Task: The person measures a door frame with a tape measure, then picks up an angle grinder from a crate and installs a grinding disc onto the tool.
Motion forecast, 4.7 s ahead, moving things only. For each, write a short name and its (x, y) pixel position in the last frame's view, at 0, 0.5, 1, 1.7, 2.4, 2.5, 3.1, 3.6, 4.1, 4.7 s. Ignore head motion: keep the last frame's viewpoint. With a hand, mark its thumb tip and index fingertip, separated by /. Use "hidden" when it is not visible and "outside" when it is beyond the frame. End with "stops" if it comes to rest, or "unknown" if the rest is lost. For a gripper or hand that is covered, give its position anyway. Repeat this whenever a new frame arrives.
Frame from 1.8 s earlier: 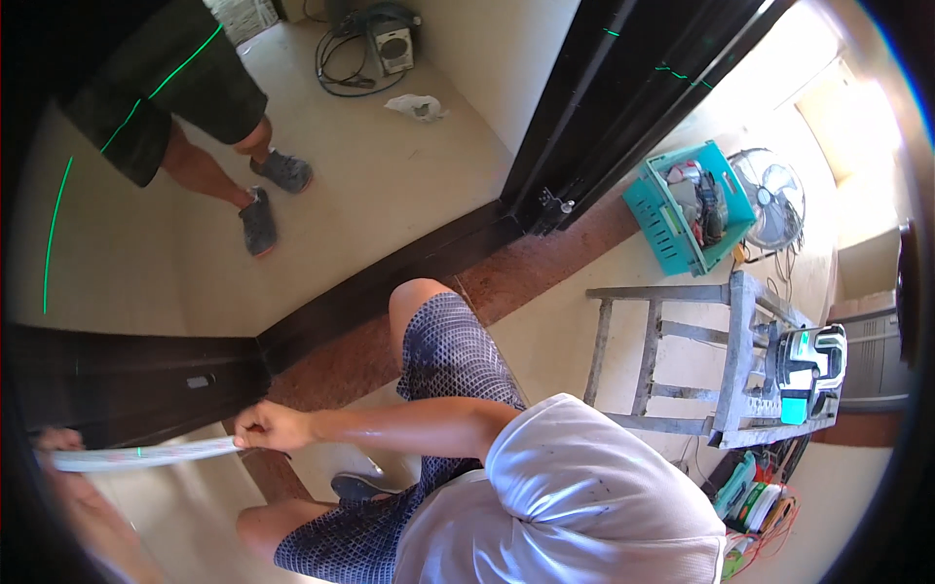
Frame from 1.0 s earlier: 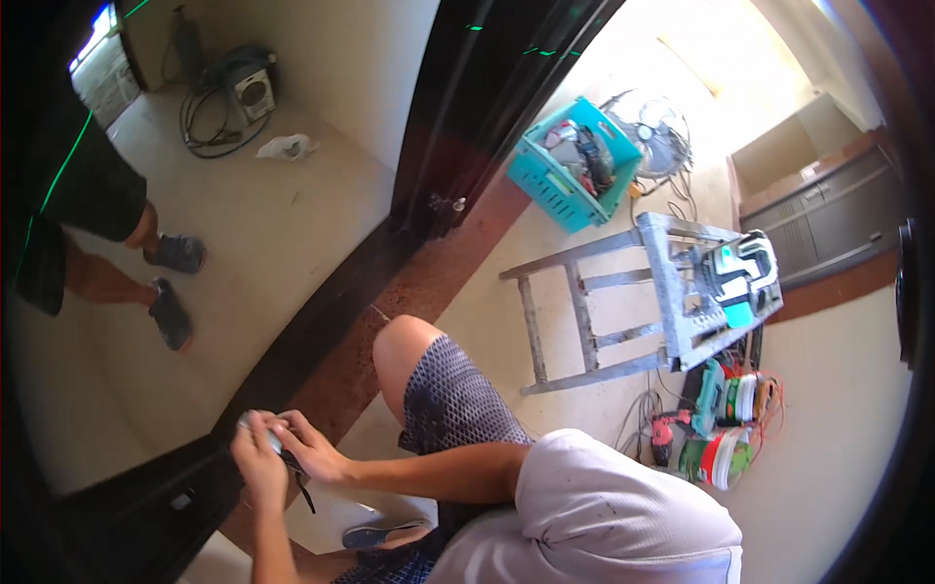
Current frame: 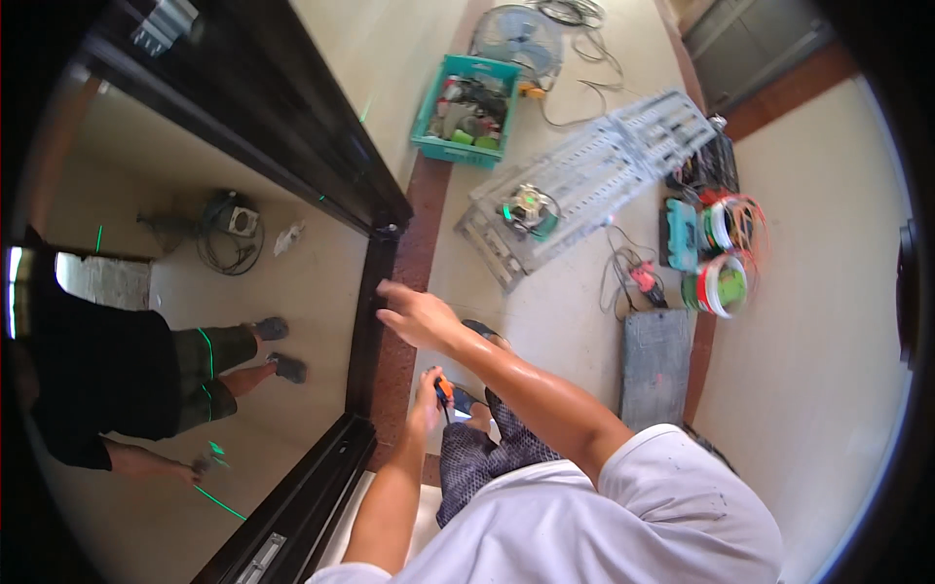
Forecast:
orange tape measure: (443, 390) (506, 374) (556, 207) (679, 121) stops
grey metal work platform: (599, 175) (599, 175) (599, 175) (599, 175) (600, 172) (608, 181) (590, 151) (621, 108) (645, 80) (666, 91)
teal and white laser level: (529, 212) (529, 212) (529, 212) (529, 212) (529, 212) (529, 212) (529, 212) (529, 212) (529, 212) (684, 176)
left hand: (430, 369)/(437, 377) (504, 353)/(531, 363) (533, 359)/(519, 356) (498, 346)/(491, 351) (493, 236)/(504, 239) (506, 263)/(503, 257) (507, 258)/(505, 248) (579, 189)/(583, 194) (631, 172)/(637, 176) (665, 183)/(672, 192)
right hand: (384, 331)/(386, 289) (518, 382)/(518, 361) (566, 188)/(574, 173) (571, 199)/(593, 188) (600, 216)/(592, 225) (599, 224)/(595, 232) (598, 197)/(598, 209) (656, 149)/(650, 158) (683, 190)/(698, 184) (697, 156)/(712, 142)

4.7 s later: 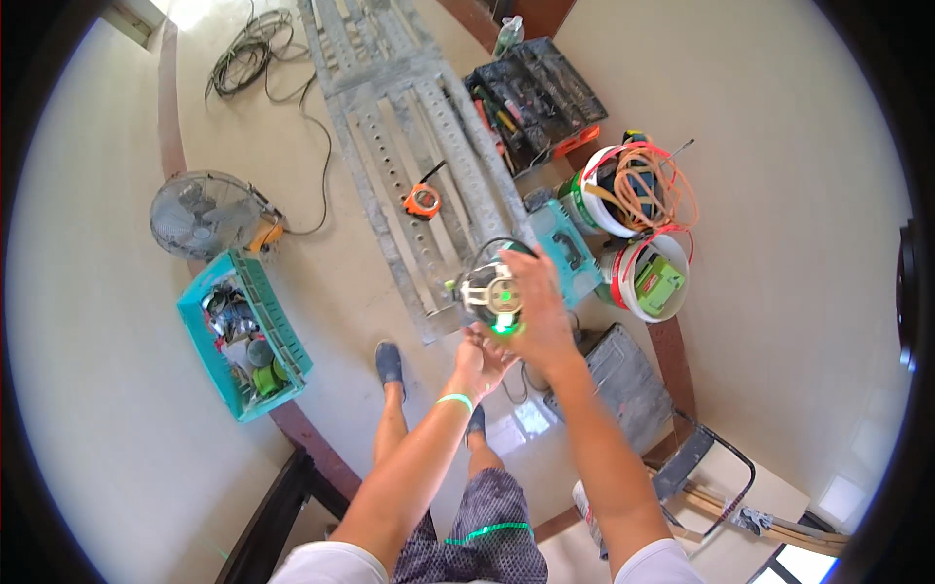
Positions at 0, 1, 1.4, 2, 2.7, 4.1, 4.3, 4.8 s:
left hand: (474, 324)/(494, 324) (413, 289)/(409, 289) (394, 219)/(413, 221) (318, 147)/(322, 137) (314, 245)/(319, 230) (228, 207)/(236, 207) (213, 303)/(215, 305) (285, 440)/(285, 440)
right hand: (484, 326)/(504, 259) (469, 332)/(517, 269) (524, 236)/(562, 202) (365, 164)/(392, 150) (318, 221)/(328, 209) (296, 260)/(314, 254) (289, 278)/(305, 267) (361, 396)/(366, 378)

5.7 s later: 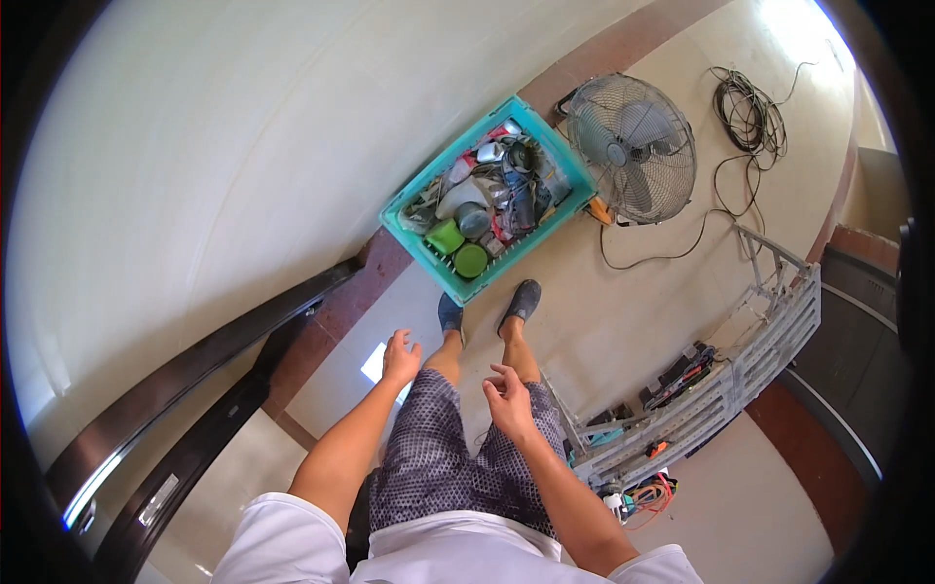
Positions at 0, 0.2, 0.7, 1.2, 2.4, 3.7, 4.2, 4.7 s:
blue and grey angle grinder: (522, 193) (522, 193) (522, 193) (522, 193) (499, 205) (487, 173) (502, 191) (489, 153)
black grinding disc with blue label: hidden hidden (524, 153) (524, 153) (521, 140) (521, 124) (529, 133) (499, 98)
left hand: (419, 343)/(409, 331) (435, 317)/(427, 307) (460, 292)/(457, 285) (462, 287)/(456, 279) (476, 184)/(491, 197) (449, 162)/(489, 174) (474, 181)/(488, 171) (426, 178)/(467, 157)
right hand: (487, 383)/(495, 367) (504, 347)/(513, 334) (464, 245)/(483, 231) (470, 216)/(491, 203) (479, 242)/(495, 227) (615, 305)/(591, 312) (791, 380)/(787, 361) (501, 222)/(484, 207)

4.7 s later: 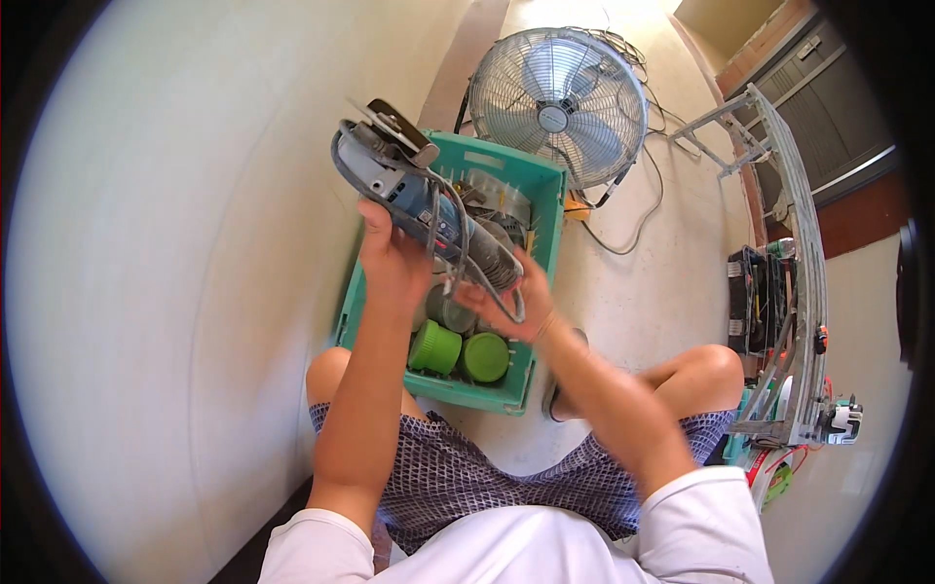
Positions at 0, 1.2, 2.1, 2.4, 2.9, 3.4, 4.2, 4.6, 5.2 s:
blue and grey angle grinder: (424, 204) (372, 172) (365, 194) (417, 206) (479, 267) (482, 274) (499, 426) (514, 503) (521, 509)
black grinding disc with blue label: (397, 124) (354, 88) (368, 112) (409, 141) (446, 188) (434, 200) (457, 408) (479, 484) (481, 491)
left hand: (359, 201)/(405, 159) (400, 209)/(326, 132) (402, 198)/(324, 161) (458, 256)/(391, 185) (380, 170)/(457, 172) (385, 202)/(463, 163) (441, 413)/(486, 345) (466, 494)/(499, 437) (470, 489)/(493, 436)
right hand: (501, 252)/(465, 253) (459, 277)/(472, 223) (564, 198)/(569, 183) (440, 196)/(450, 147) (535, 213)/(490, 176) (570, 209)/(467, 216) (536, 438)/(477, 386) (538, 527)/(495, 472) (539, 526)/(494, 476)

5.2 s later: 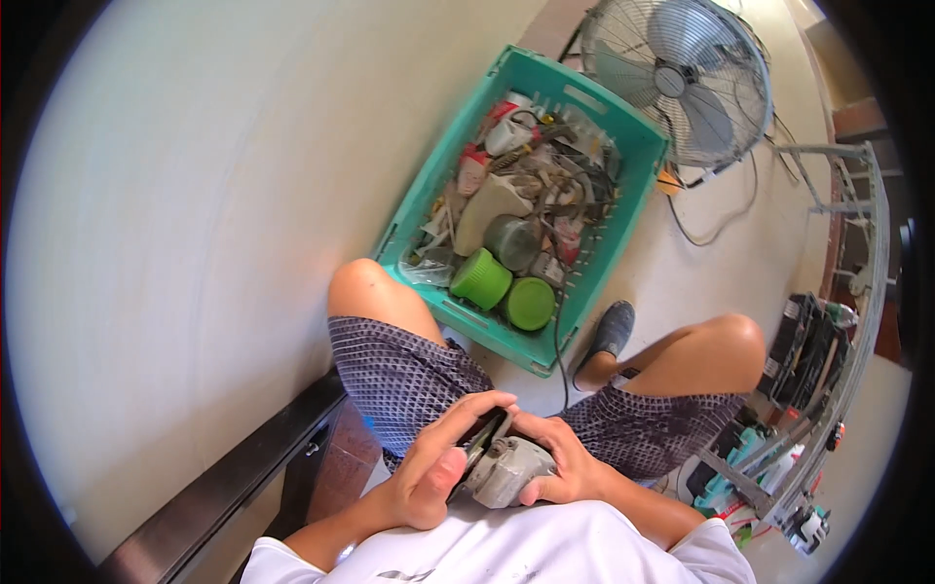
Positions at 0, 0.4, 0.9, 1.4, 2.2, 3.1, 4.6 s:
blue and grey angle grinder: (508, 467) (524, 379) (600, 323) (609, 326) (612, 324) (595, 316) (595, 300)
black grinding disc with blue label: (479, 438) (489, 340) (587, 267) (599, 265) (571, 273) (553, 281) (564, 249)
left hand: (464, 456)/(509, 399) (446, 295)/(539, 266) (576, 222)/(568, 239) (597, 261)/(578, 277) (585, 230)/(588, 253) (579, 228)/(578, 266) (590, 217)/(584, 239)
right hand: (515, 504)/(495, 434) (552, 387)/(520, 318) (636, 314)/(591, 289) (641, 321)/(594, 283) (662, 312)/(592, 290) (644, 323)/(579, 279) (593, 301)/(597, 258)

